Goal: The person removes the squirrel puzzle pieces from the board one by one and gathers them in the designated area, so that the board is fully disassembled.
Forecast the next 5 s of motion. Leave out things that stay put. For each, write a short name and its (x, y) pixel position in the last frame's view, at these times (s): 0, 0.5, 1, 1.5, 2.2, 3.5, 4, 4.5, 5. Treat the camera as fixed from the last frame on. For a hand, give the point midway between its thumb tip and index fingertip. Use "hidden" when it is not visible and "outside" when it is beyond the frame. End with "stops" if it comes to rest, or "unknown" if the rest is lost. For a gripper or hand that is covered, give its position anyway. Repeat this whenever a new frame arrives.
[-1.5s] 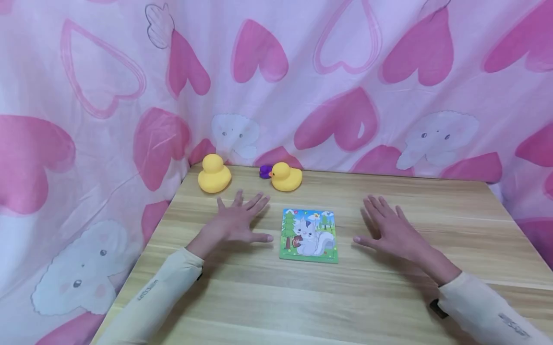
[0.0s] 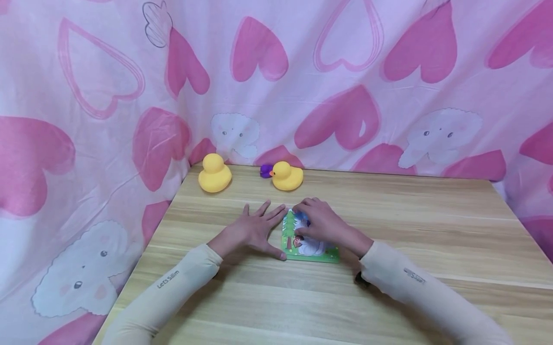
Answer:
puzzle piece with green treetop: (295, 219) (296, 219) (297, 219) (297, 218) (298, 217) (324, 201) (349, 194) stops
right hand: (294, 224) (293, 224) (293, 224) (294, 223) (295, 221) (324, 201) (351, 194) (352, 196) (335, 196)

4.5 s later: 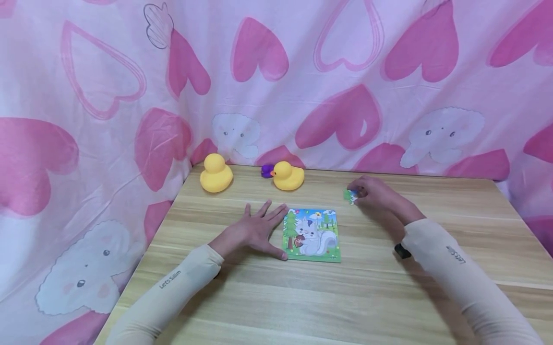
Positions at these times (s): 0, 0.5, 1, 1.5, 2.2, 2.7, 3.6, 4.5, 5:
puzzle piece with blue sky: (312, 219) (312, 219) (312, 219) (312, 219) (311, 218) (309, 218) (312, 217) (348, 198) (367, 196)
right hand: (353, 196) (336, 196) (314, 218) (310, 224) (309, 224) (309, 222) (311, 221) (353, 201) (374, 198)

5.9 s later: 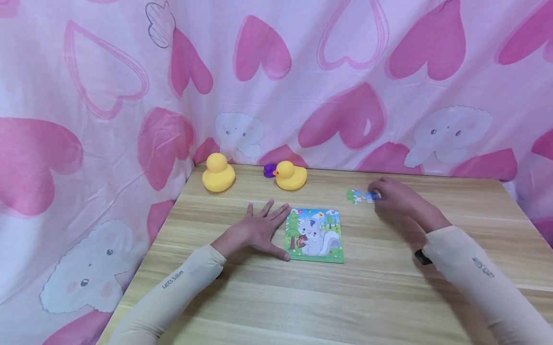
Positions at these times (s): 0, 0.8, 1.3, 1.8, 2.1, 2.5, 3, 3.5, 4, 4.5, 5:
puzzle piece with flowers and trees: (331, 220) (331, 220) (331, 220) (330, 220) (330, 220) (330, 219) (330, 219) (335, 214) (364, 204) (393, 199) (397, 199)
right hand: (374, 197) (335, 220) (330, 223) (329, 223) (330, 223) (330, 222) (331, 223) (339, 215) (370, 205) (398, 200) (403, 201)

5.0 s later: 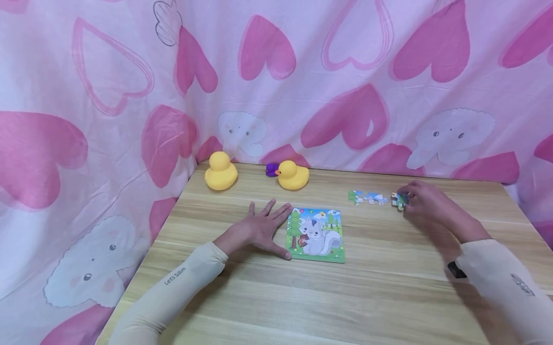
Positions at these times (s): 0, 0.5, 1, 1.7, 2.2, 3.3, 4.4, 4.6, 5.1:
puzzle piece with tree and squirrel cheek: (302, 232) (302, 232) (302, 232) (302, 232) (302, 232) (300, 230) (303, 228) (306, 224) (338, 215)
right hand: (405, 202) (403, 204) (387, 199) (331, 216) (307, 234) (296, 234) (299, 232) (305, 228) (336, 218)

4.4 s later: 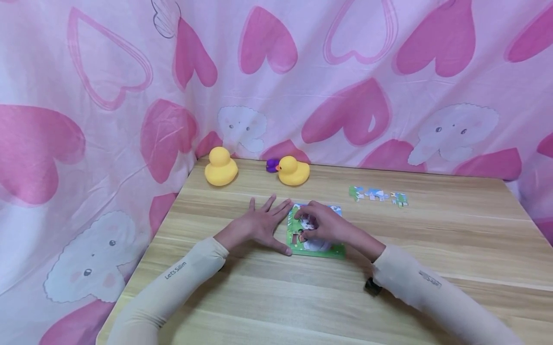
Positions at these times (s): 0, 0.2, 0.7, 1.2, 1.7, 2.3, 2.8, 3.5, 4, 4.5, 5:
puzzle piece with tree and squirrel cheek: (303, 224) (307, 221) (339, 211) (360, 210) stops
puzzle piece with gray squirrel body: (316, 231) (316, 231) (316, 231) (316, 231) (316, 231) (316, 231) (316, 231) (316, 231) (316, 230) (318, 228) (335, 223)
right hand: (300, 229) (306, 224) (337, 214) (358, 211) (358, 210) (335, 220) (317, 233) (317, 228) (317, 228) (320, 227) (340, 221)

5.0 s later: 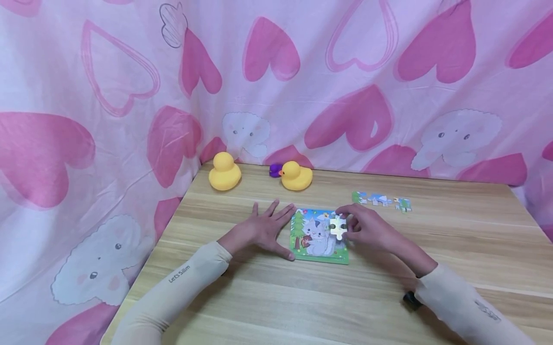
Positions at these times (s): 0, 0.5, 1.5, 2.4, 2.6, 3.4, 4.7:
puzzle piece with gray squirrel body: (338, 227) (370, 219) (384, 219) stops
right hand: (343, 225) (375, 218) (386, 218) (355, 223) (343, 230) (331, 240) (334, 237)

